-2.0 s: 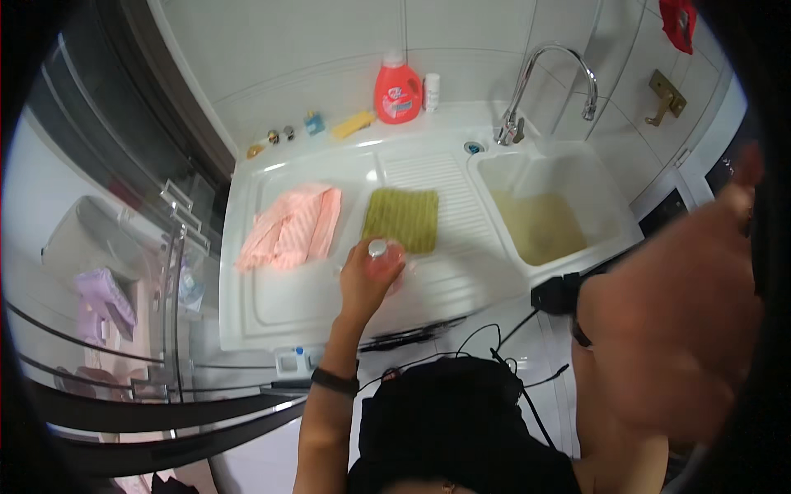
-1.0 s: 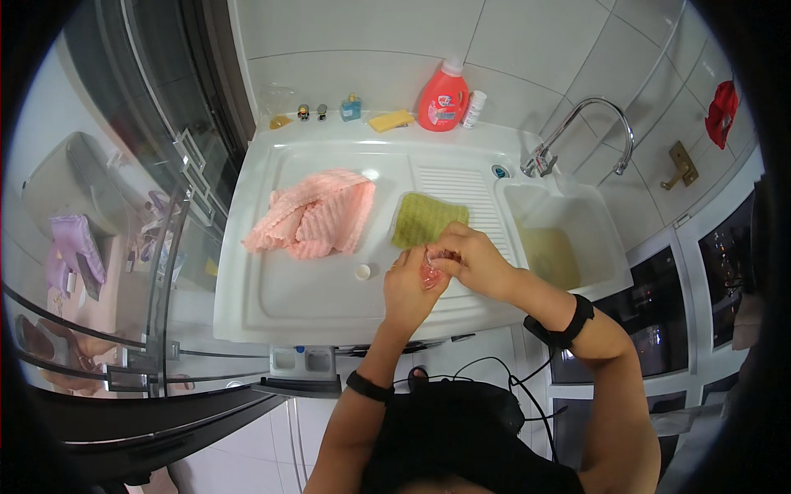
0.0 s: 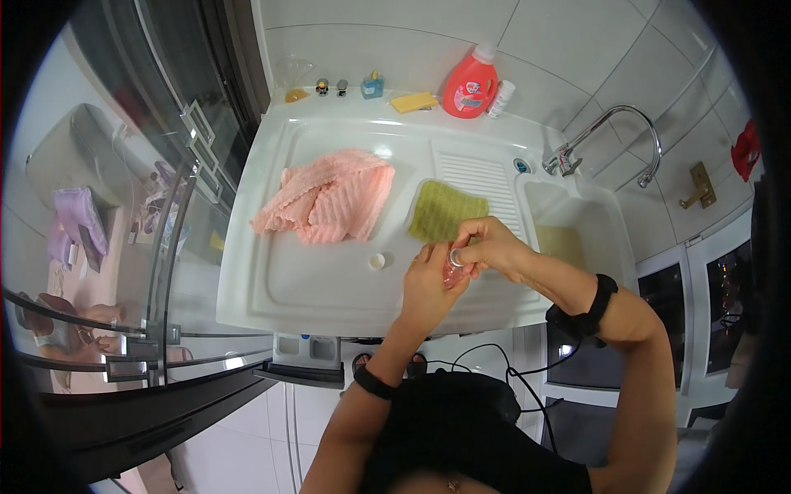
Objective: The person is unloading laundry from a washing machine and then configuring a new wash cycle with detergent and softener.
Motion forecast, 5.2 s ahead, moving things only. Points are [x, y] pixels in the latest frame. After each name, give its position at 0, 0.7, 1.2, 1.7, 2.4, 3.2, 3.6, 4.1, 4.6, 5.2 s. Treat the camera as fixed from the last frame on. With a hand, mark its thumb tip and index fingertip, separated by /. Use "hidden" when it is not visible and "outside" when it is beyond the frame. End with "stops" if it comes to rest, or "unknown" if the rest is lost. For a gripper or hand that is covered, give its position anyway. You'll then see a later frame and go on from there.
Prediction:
clear bottle of pink liquid: [454, 269] [448, 264] [452, 265] [458, 262] [452, 264] [447, 265] [439, 277] [410, 336] [374, 352] [369, 345]
left hand: [469, 269]/[453, 246] [466, 263]/[448, 241] [464, 268]/[452, 237] [468, 266]/[453, 240] [463, 271]/[451, 241] [457, 278]/[438, 251] [456, 295]/[436, 265] [424, 355]/[393, 326] [336, 403]/[317, 388] [327, 405]/[314, 392]
right hand: [456, 254]/[459, 252] [447, 249]/[454, 245] [454, 252]/[465, 244] [454, 248]/[465, 242] [458, 246]/[460, 244] [469, 277]/[469, 235] [427, 311]/[430, 258] [406, 368]/[393, 326] [379, 370]/[373, 337] [382, 364]/[381, 333]

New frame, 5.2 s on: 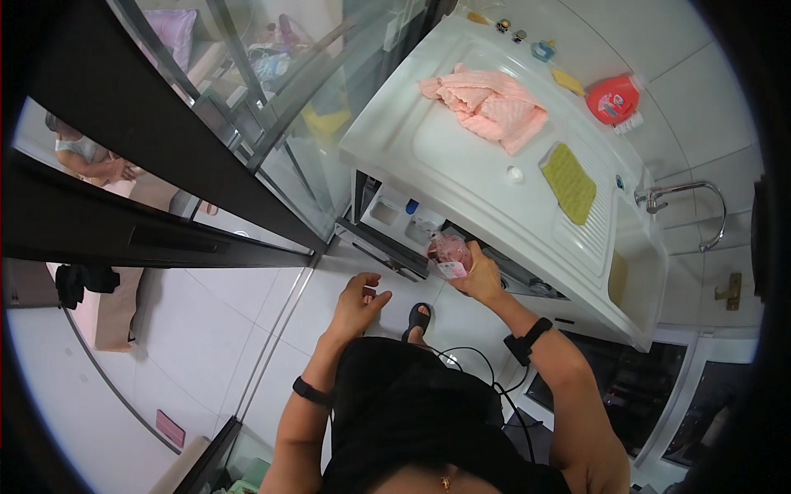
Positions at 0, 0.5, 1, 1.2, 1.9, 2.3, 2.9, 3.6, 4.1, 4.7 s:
clear bottle of pink liquid: [449, 254] [452, 250] [455, 252] [455, 252] [454, 252] [451, 253] [453, 253] [463, 255] [543, 268] [547, 276]
left hand: [388, 292]/[376, 275] [387, 293]/[377, 276] [390, 287]/[380, 273] [391, 287]/[381, 272] [389, 288]/[381, 273] [385, 289]/[376, 274] [386, 287]/[377, 273] [383, 289]/[375, 268] [497, 194]/[495, 153] [506, 183]/[507, 167]
right hand: [451, 278]/[465, 248] [459, 277]/[471, 247] [463, 279]/[473, 248] [464, 279]/[474, 249] [466, 278]/[474, 247] [462, 279]/[472, 248] [463, 279]/[473, 247] [452, 278]/[470, 241] [517, 278]/[542, 247] [524, 287]/[545, 260]

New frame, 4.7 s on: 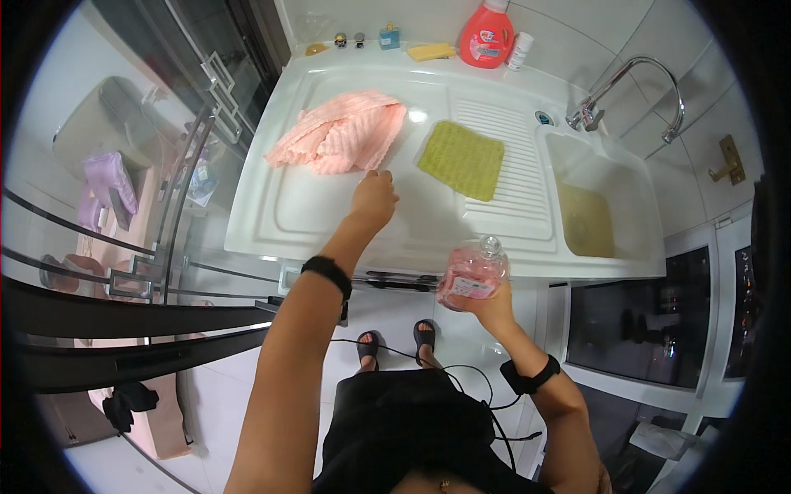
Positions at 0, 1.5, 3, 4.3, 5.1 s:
clear bottle of pink liquid: [472, 274] [385, 302] [361, 310] [322, 313] [340, 293]
left hand: [397, 198]/[392, 182] [358, 286]/[356, 272] [336, 304]/[328, 261] [303, 280]/[305, 242] [335, 260]/[334, 225]
right hand: [448, 297]/[465, 258] [378, 328]/[378, 272] [358, 323]/[365, 268] [334, 322]/[337, 259] [343, 313]/[343, 253]

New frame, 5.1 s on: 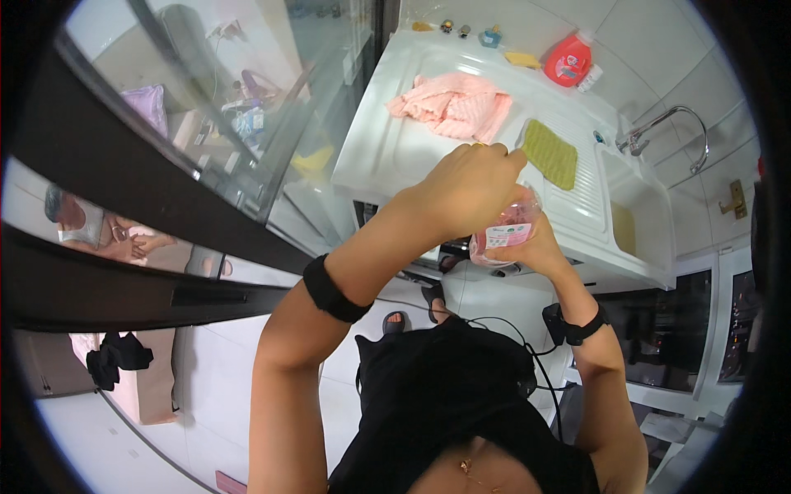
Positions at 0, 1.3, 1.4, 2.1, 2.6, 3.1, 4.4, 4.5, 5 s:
clear bottle of pink liquid: [506, 230] [541, 67] stops
washing machine detergent drawer: [420, 267] [399, 266] [399, 268] [397, 270] [401, 248] [403, 244] [408, 229] [407, 227] [418, 225]
left hand: [511, 198]/[510, 170] [379, 265]/[370, 238] [379, 266]/[370, 240] [377, 267]/[368, 241] [368, 242]/[361, 218] [375, 248]/[382, 236] [410, 220]/[396, 180] [404, 222]/[390, 183] [399, 216]/[386, 181]
right hand: [488, 254]/[490, 201] [527, 66]/[547, 63] [529, 68]/[548, 59] [566, 80]/[569, 76] [590, 168]/[582, 161] [558, 234]/[557, 227] [566, 273]/[565, 274] [562, 278]/[561, 279] [547, 299]/[547, 299]

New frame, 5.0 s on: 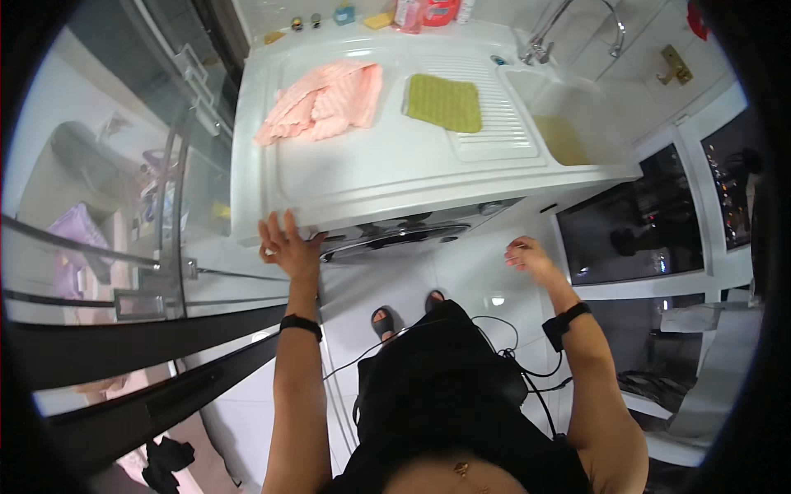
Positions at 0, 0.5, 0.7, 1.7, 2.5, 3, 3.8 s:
left hand: [320, 233]/[287, 210] [311, 237]/[278, 216] [349, 278]/[308, 264] [420, 379]/[403, 367] [416, 395]/[402, 383] [408, 405]/[396, 396] [421, 397]/[406, 388]
right hand: [506, 245]/[507, 245] [505, 254]/[505, 253] [512, 252]/[512, 252] [505, 208]/[513, 194] [505, 191]/[514, 187] [511, 185]/[519, 181] [524, 196]/[546, 178]

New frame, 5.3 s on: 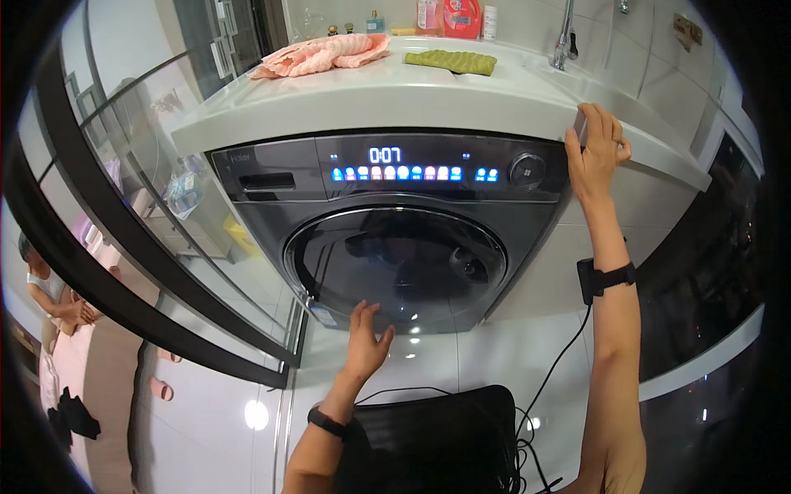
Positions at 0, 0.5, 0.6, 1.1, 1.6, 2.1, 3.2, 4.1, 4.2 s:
left hand: [390, 326]/[375, 302] [403, 311]/[385, 286] [400, 317]/[383, 292] [325, 372]/[311, 367] [321, 389]/[303, 389] stops
right hand: [568, 128]/[580, 104] [558, 116]/[579, 95] [557, 115]/[578, 93] [550, 114]/[576, 91] [550, 121]/[579, 95] [511, 177]/[544, 150] [513, 170]/[535, 142] stops

